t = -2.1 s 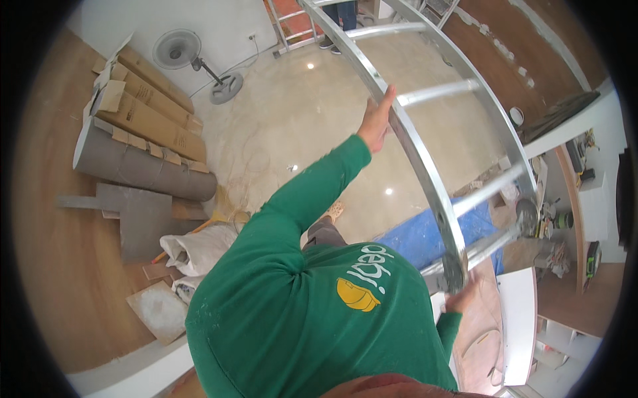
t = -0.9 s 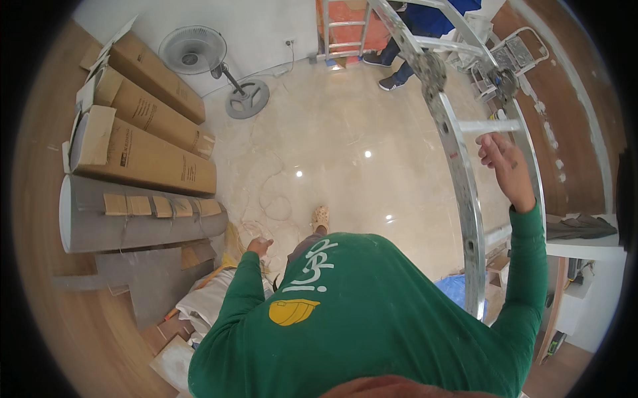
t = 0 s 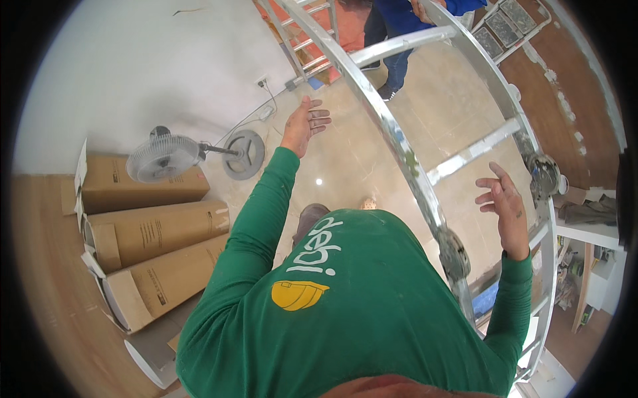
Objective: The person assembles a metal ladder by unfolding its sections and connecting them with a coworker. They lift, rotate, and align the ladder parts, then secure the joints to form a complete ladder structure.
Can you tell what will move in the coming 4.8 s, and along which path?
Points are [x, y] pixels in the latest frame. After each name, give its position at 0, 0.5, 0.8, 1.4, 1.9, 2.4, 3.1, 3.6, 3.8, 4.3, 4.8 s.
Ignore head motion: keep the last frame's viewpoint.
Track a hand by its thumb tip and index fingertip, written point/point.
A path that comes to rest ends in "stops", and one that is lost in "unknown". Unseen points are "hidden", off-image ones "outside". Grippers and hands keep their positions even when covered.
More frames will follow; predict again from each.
aluminum folding ladder: [477, 151] [477, 151] [477, 151] [477, 151] [477, 151] [502, 293] [539, 285] [549, 291] [549, 295] [545, 285] [532, 284]
left hand: [309, 98]/[323, 104] [353, 94]/[358, 103] [423, 69]/[433, 100] [468, 146]/[488, 184] [511, 233]/[512, 264] [534, 309]/[528, 314] [580, 316]/[571, 320] [577, 332]/[571, 334] [574, 333]/[568, 334] [575, 320]/[572, 319] [572, 318]/[571, 318]
right hand: [496, 181]/[490, 167] [483, 208]/[505, 206] [477, 352]/[479, 352] [471, 364]/[479, 351] [491, 372]/[504, 349] [516, 371]/[527, 353] [561, 373]/[569, 357] [564, 367]/[571, 354] [562, 367]/[569, 354] [565, 355]/[568, 348] [565, 353]/[568, 345]

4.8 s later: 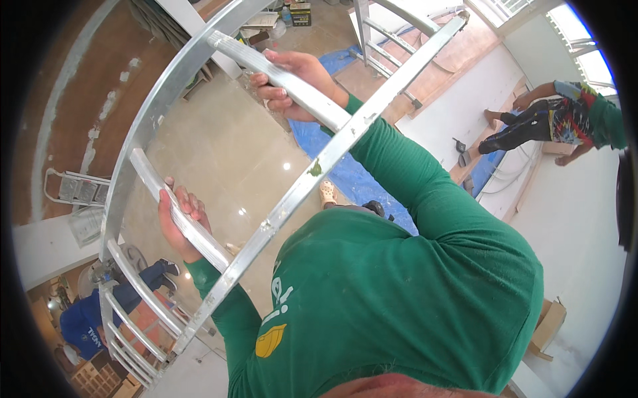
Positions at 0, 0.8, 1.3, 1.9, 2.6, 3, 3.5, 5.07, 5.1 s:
aluminum folding ladder: [254, 134] [139, 226] [139, 226] [139, 226] [160, 290] [169, 276] [157, 301] [136, 330] [136, 330]
left hand: [161, 194]/[172, 177] [209, 278]/[213, 266] [229, 358]/[229, 353] outside [134, 379]/[136, 373] [145, 376]/[142, 370] [156, 381]/[151, 375] [130, 358]/[134, 349] [129, 357]/[133, 349]
right hand: [273, 52]/[247, 66] [310, 61]/[279, 69] [265, 286]/[262, 281] [189, 391]/[179, 389] [157, 373]/[152, 367] [168, 364]/[160, 355] [156, 367]/[150, 362] [157, 352]/[161, 347] [160, 351]/[163, 339]

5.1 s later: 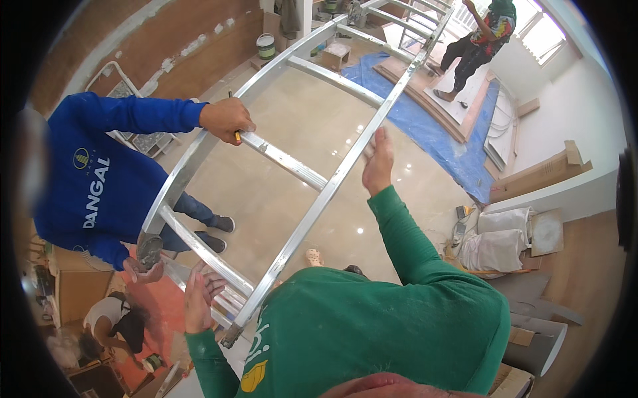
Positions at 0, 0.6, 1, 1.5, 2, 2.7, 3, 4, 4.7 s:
aluminum folding ladder: [304, 134] [302, 127] [309, 135] [313, 128] [313, 124] [310, 123] [312, 122] [298, 140] [330, 135]
left hand: [199, 274]/[208, 263] [202, 236]/[213, 240] [213, 244]/[211, 247] [205, 248]/[200, 248] [206, 250]/[200, 246] [215, 243]/[210, 243] [219, 242]/[206, 250] [231, 245]/[214, 257] [215, 240]/[212, 242]
right hand: [376, 131]/[373, 126] [329, 175]/[302, 185] [325, 175]/[305, 188] [321, 179]/[295, 187] [314, 188]/[293, 201] [330, 187]/[303, 198] [335, 179]/[305, 185] [403, 56]/[404, 46] [398, 52]/[404, 58]

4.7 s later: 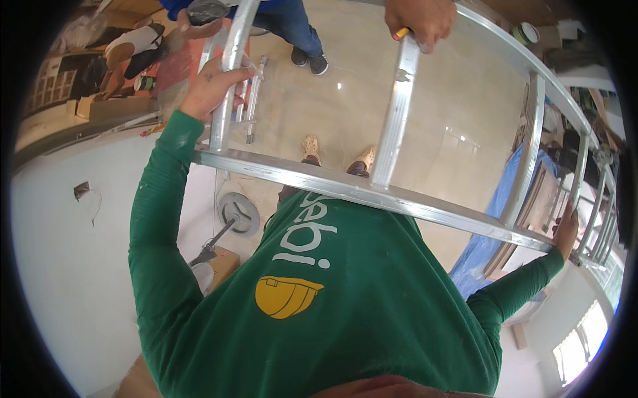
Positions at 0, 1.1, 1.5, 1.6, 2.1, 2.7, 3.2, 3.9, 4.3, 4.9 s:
aluminum folding ladder: [459, 139] [524, 152] [536, 152] [539, 149] [542, 155] [544, 152] [543, 152] [542, 150] [539, 155] [538, 150]
left hand: [251, 70]/[250, 67] [225, 63]/[226, 60] [231, 60]/[230, 57] [232, 56]/[231, 55] [246, 42]/[238, 33] [247, 33]/[247, 25] [246, 31]/[248, 23] [245, 32]/[247, 28] [244, 34]/[243, 35] [243, 30]/[245, 24]
right hand: [570, 202]/[565, 209] [565, 197]/[563, 205] [564, 195]/[562, 202] [564, 193]/[561, 200] [546, 179]/[550, 183] [554, 184]/[552, 189] stops

